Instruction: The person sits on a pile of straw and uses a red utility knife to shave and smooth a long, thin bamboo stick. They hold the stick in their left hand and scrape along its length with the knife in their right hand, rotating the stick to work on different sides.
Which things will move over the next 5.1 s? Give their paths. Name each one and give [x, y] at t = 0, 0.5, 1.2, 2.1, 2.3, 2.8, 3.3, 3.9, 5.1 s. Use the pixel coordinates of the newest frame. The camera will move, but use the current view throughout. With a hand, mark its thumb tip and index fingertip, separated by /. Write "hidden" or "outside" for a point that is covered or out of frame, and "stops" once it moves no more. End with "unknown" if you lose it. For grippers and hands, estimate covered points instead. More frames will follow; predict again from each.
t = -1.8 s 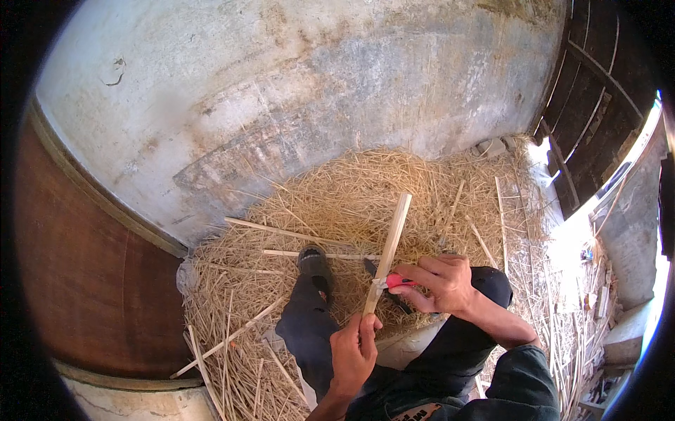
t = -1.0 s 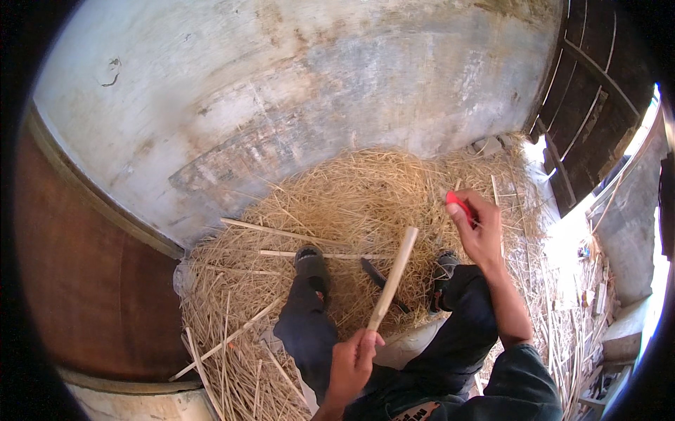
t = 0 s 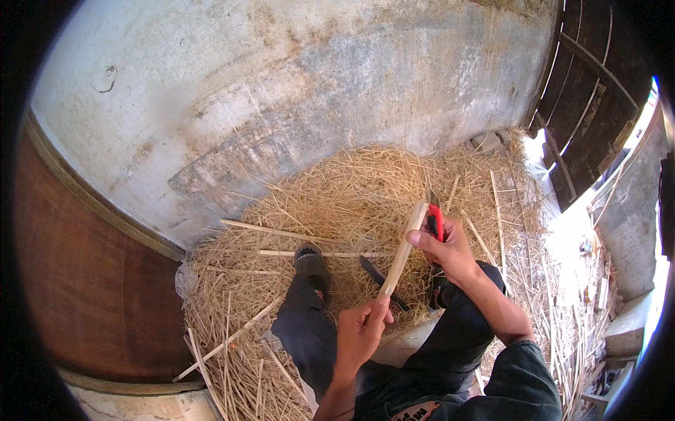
long bamboo stick: [392, 278] [393, 276] [398, 280] [382, 258] [381, 257] [391, 281] [379, 259] [384, 258] [378, 270]
red utility knife: [436, 219] [438, 220] [441, 220] [397, 280] [397, 276] [449, 203] [399, 278] [403, 268] [395, 287]
left hand: [382, 297]/[388, 321] [385, 291]/[385, 317] [376, 289]/[392, 323] [369, 293]/[376, 312] [369, 292]/[373, 309] [373, 318]/[374, 334] [362, 299]/[367, 317] [369, 300]/[373, 315] [362, 311]/[365, 322]
right hand: [409, 236]/[406, 231] [412, 236]/[411, 232] [415, 238]/[412, 232] [394, 291]/[396, 269] [392, 289]/[395, 268] [440, 210]/[444, 199] [395, 290]/[396, 268] [397, 278]/[402, 261] [391, 299]/[394, 280]

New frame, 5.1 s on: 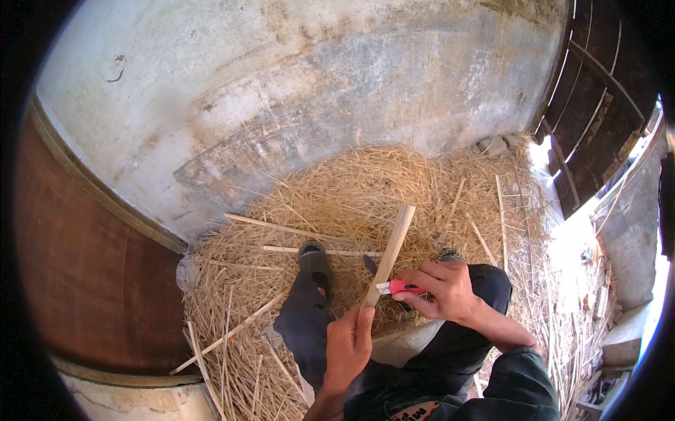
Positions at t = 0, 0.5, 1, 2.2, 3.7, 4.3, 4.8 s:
long bamboo stick: [385, 268] [393, 265] [385, 283] [395, 267] [394, 273] [385, 272] [392, 273]
red utility knife: [402, 286] [413, 270] [471, 214] [408, 281] [424, 261] [404, 287] [405, 288]
left hand: [368, 309]/[369, 320] [376, 307]/[375, 322] [367, 322]/[366, 335] [379, 308]/[375, 323] [378, 314]/[378, 329] [377, 313]/[377, 323] [382, 314]/[378, 324]
right hand: [397, 298]/[401, 279] [408, 279]/[416, 262] [460, 218]/[465, 207] [402, 291]/[410, 270] [419, 269]/[421, 257] [397, 298]/[400, 281] [399, 299]/[406, 279]

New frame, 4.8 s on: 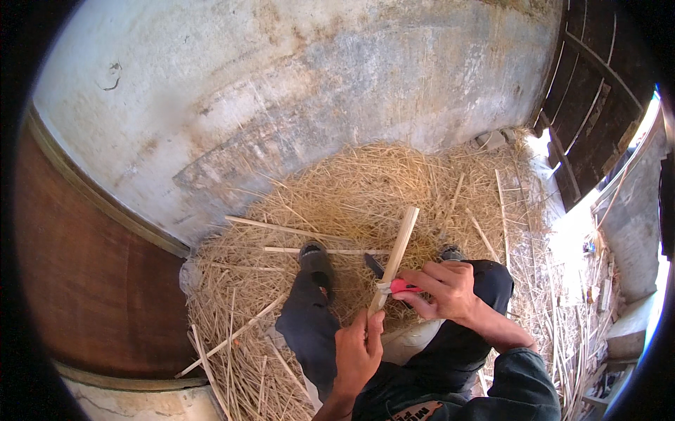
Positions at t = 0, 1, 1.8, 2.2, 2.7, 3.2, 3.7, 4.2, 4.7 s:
long bamboo stick: [390, 272] [385, 292] [390, 275] [389, 276] [396, 299] [390, 271] [393, 272] [376, 273] [387, 267]
red utility knife: [403, 286] [423, 248] [401, 291] [401, 290] [482, 182] [399, 290] [411, 276] [410, 277] [398, 287]
left hand: [381, 313]/[378, 322] [373, 331]/[372, 343] [380, 314]/[381, 315] [382, 316]/[377, 320] [381, 339]/[378, 342] [378, 312]/[376, 309] [383, 317]/[381, 311] [365, 314]/[366, 308] [375, 311]/[373, 300]
right hand: [398, 297]/[404, 277] [417, 257]/[423, 239] [396, 302]/[400, 282] [395, 301]/[401, 282] [471, 190]/[475, 180] [394, 300]/[399, 281] [410, 278]/[418, 261] [403, 287]/[407, 273] [392, 298]/[397, 280]

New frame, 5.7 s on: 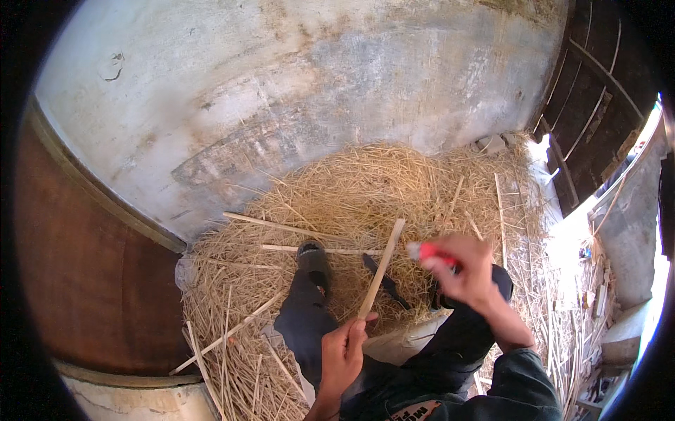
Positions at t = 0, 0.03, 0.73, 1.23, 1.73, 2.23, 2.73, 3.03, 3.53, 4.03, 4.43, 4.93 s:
long bamboo stick: [378, 278] [380, 275] [386, 271] [392, 303] [393, 286] [396, 269] [397, 246] [383, 236] [382, 230] [389, 231] [389, 240] [395, 279]
red utility knife: [432, 253] [410, 276] [398, 287] [490, 177] [434, 225] [445, 185] [459, 163] [423, 210] [402, 236] [407, 239] [408, 249] [467, 163]
left hand: [360, 323]/[372, 317] [361, 320]/[374, 314] [371, 317]/[379, 319] [370, 344]/[380, 348] [372, 319]/[390, 332] [394, 264]/[403, 266] [391, 262]/[402, 276] [375, 259]/[387, 272] [372, 258]/[378, 278] [378, 260]/[380, 281] [375, 275]/[378, 291] [373, 313]/[372, 337]
right hand: [417, 269]/[421, 255] [405, 286]/[409, 272] [392, 298]/[398, 278] [480, 173]/[483, 168] [408, 244]/[407, 238] [418, 202]/[421, 215] [439, 165]/[434, 177] [416, 218]/[416, 200] [398, 249]/[402, 230] [402, 250]/[407, 232] [403, 259]/[410, 243] [463, 167]/[467, 159]

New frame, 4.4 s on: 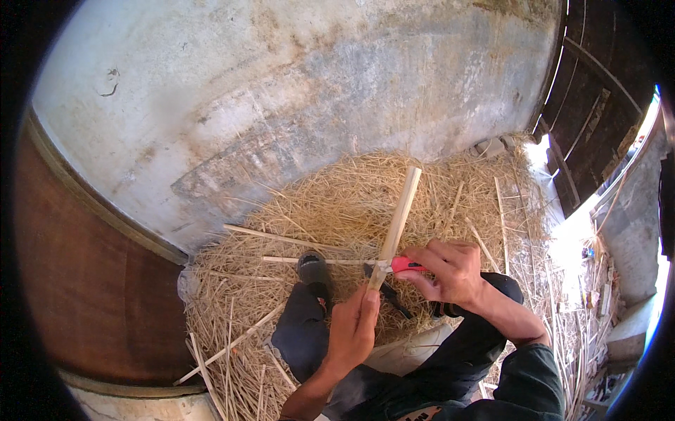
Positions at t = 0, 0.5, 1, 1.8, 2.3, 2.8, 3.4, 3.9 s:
long bamboo stick: [386, 255] [394, 293] [363, 276] [383, 263] [396, 296] [379, 268] [381, 268] [382, 289]
red utility knife: [405, 264] [464, 174] [403, 268] [401, 277] [474, 177] [400, 271] [397, 276] [419, 239]
left hand: [372, 290]/[376, 305] [372, 327]/[371, 350] [354, 310]/[360, 331] [372, 304]/[374, 315] [373, 333]/[376, 341] [369, 311]/[372, 322] [371, 313]/[375, 319] [370, 330]/[371, 339]
right hand: [400, 275]/[407, 258] [460, 179]/[465, 170] [396, 279]/[401, 261] [396, 286]/[402, 269] [465, 178]/[470, 173] [395, 283]/[400, 266] [395, 287]/[402, 269] [409, 250]/[418, 235]

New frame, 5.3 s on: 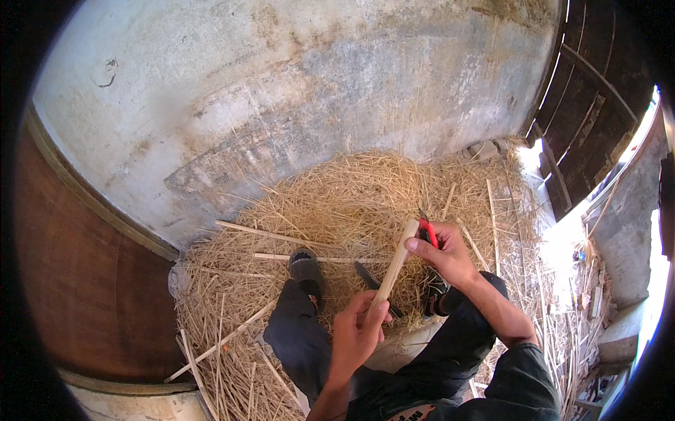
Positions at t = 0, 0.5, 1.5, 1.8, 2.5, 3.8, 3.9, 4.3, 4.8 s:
long bamboo stick: [387, 284] [389, 284] [383, 273] [381, 252] [382, 250] [374, 264] [371, 256] [389, 253] [387, 251]
red utility knife: [428, 230] [429, 230] [431, 222] [400, 278] [396, 277] [439, 231] [433, 234] [407, 263] [402, 271]
left hand: [383, 300]/[386, 298] [381, 299]/[392, 295] [369, 313]/[378, 307] [368, 302]/[372, 292] [370, 299]/[375, 294] [360, 305]/[366, 299] [358, 302]/[365, 297] [376, 300]/[378, 293] [374, 297]/[374, 291]
right hand: [408, 243]/[404, 245] [412, 243]/[404, 245] [424, 235]/[419, 225] [395, 291]/[398, 267] [392, 289]/[397, 268] [426, 236]/[431, 221] [419, 243]/[424, 227] [400, 275]/[404, 257] [397, 282]/[400, 266]

